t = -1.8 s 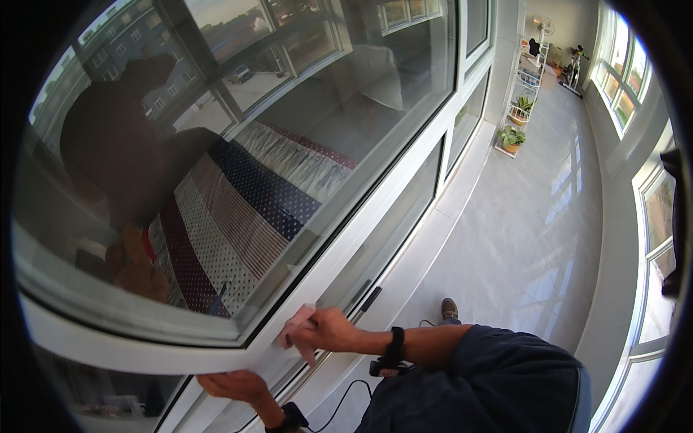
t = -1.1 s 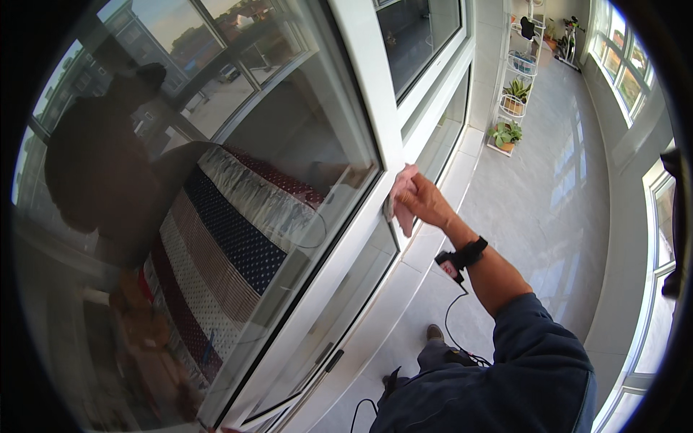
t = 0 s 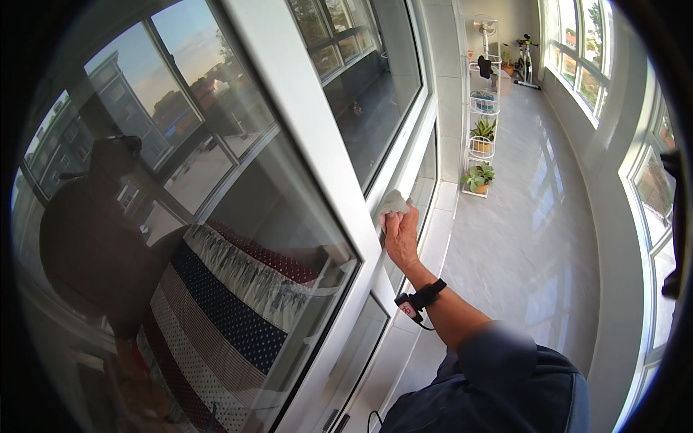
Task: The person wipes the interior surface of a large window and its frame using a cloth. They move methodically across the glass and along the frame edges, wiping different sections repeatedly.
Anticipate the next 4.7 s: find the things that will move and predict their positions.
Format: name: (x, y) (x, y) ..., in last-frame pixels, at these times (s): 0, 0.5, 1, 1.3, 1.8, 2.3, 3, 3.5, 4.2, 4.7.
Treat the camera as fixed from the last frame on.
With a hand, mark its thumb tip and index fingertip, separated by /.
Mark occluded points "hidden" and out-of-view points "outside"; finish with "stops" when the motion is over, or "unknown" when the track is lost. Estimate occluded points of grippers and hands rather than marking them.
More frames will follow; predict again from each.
pink and grey cleaning cloth: (393, 206) (429, 114) (437, 99) (442, 110) (441, 119) (435, 143) (400, 233) (375, 278) (376, 306) (395, 315)
left hand: outside (295, 379)/(286, 387) (300, 322)/(290, 332) (294, 326)/(284, 335) (286, 328)/(276, 337) (269, 386)/(259, 388) outside outside (293, 406)/(281, 415) (288, 425)/outside
right hand: (390, 210)/(391, 204) (429, 118)/(428, 119) (442, 97)/(437, 101) (441, 109)/(440, 112) (439, 116)/(438, 116) (434, 139)/(430, 137) (390, 248)/(391, 237) (388, 310)/(381, 302) (389, 308)/(382, 290) (398, 316)/(401, 313)

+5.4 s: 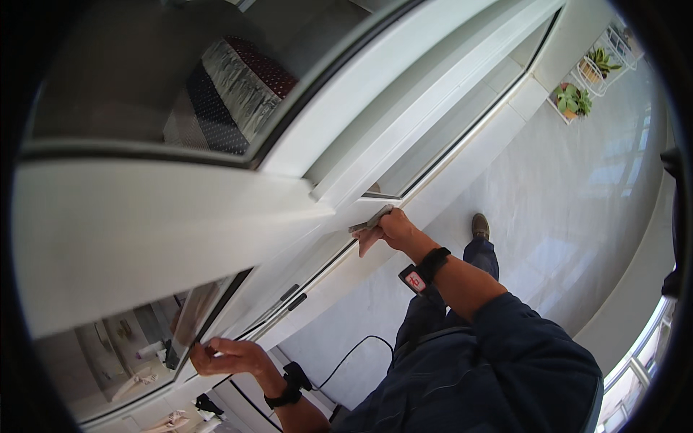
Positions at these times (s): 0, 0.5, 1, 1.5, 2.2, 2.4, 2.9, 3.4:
pink and grey cleaning cloth: (369, 228) (333, 239) (381, 188) outside hidden hidden outside (418, 54)
left hand: (212, 341)/(199, 344) (220, 328)/(205, 331) (221, 324)/(206, 327) (223, 332)/(207, 334) (224, 327)/(210, 335) (226, 324)/(211, 335) (217, 336)/(202, 338) (224, 329)/(210, 330)
right hand: (376, 223)/(363, 222) (335, 224)/(316, 221) (387, 169)/(382, 159) outside unknown

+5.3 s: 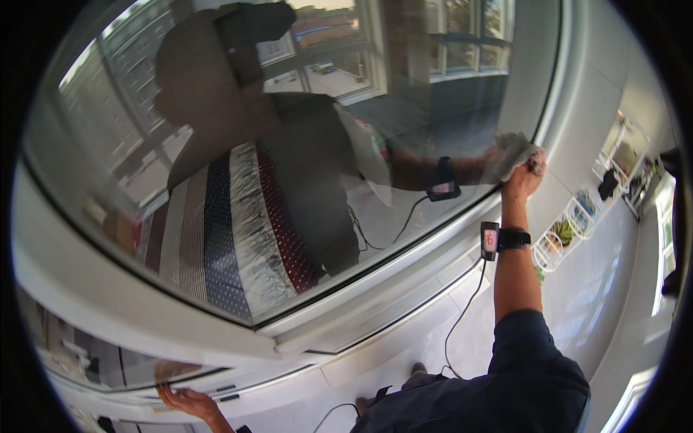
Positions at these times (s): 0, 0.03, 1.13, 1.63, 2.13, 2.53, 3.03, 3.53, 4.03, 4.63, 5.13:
pink and grey cleaning cloth: (525, 160) (524, 159) (250, 319) (109, 97) (536, 32) (556, 61) (463, 76) (229, 278) (510, 139) (509, 165) (259, 263)
right hand: (523, 151)/(527, 150) (521, 149)/(523, 151) (253, 311)/(240, 309) (132, 108)/(84, 72) (535, 20)/(541, 15) (549, 67)/(565, 62) (430, 85)/(487, 51) (235, 309)/(203, 301) (513, 136)/(513, 122) (500, 161)/(518, 145) (260, 294)/(228, 284)

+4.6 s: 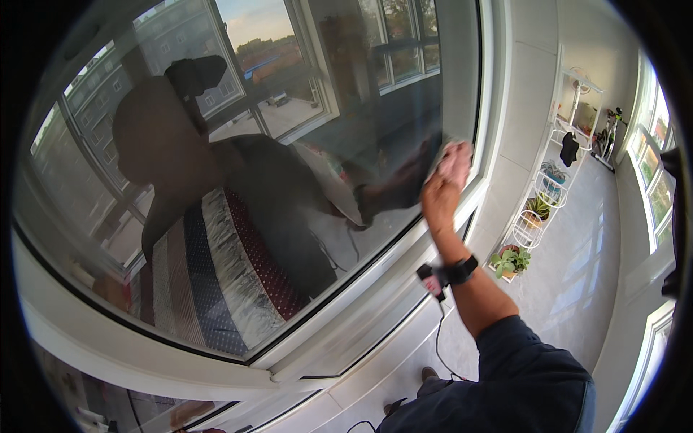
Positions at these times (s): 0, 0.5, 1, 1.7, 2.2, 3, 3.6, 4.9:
pink and grey cleaning cloth: (453, 162) (234, 303) (319, 67) outside hidden (125, 42) outside hidden
right hand: (444, 161)/(458, 141) (242, 330)/(212, 326) (336, 73)/(327, 11) outside unknown

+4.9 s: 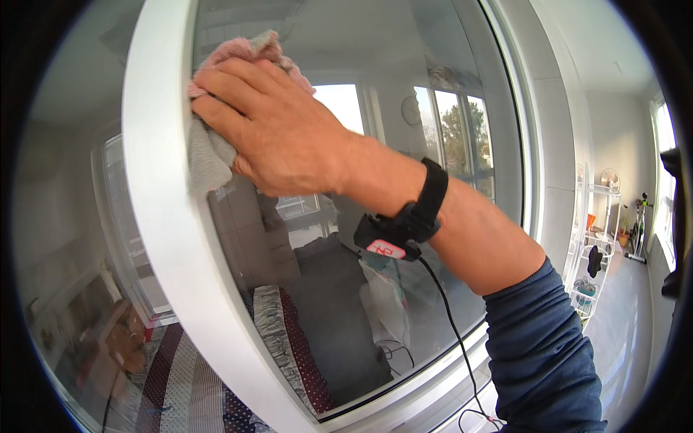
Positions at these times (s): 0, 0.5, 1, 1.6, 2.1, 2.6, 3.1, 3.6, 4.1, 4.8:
pink and grey cleaning cloth: (233, 103) (432, 16) (487, 40) (246, 9) (233, 85) (406, 180) (480, 236) (509, 261) (519, 295) (509, 83)
right hand: (241, 147)/(201, 96) (446, 24)/(442, 4) (491, 44)/(488, 39) outside (234, 78)/(210, 39) (410, 43)/(404, 16) (500, 122)/(501, 102) (498, 267)/(513, 244) (523, 283)/(513, 280) (507, 77)/(503, 65)

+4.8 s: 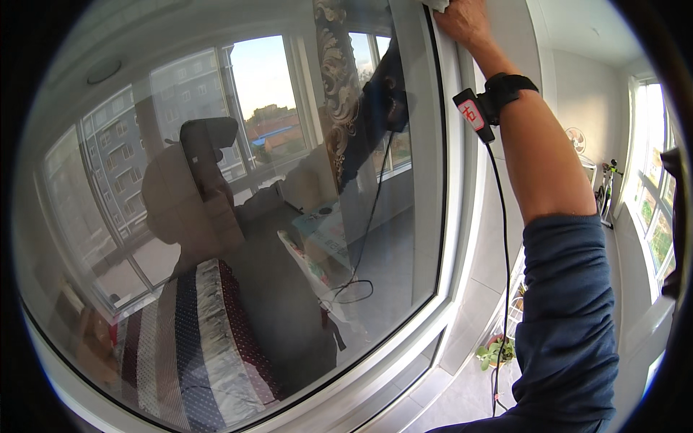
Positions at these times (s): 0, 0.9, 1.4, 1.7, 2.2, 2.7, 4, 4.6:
pink and grey cleaning cloth: (437, 4) (454, 243) (443, 304) (443, 304) (405, 338) (354, 385) (341, 416) (333, 417)
right hand: outside (437, 245)/(461, 218) (436, 307)/(449, 287) (441, 314)/(447, 291) (391, 352)/(414, 331) (352, 400)/(372, 377) (323, 414)/(327, 412) (309, 416)/(315, 410)

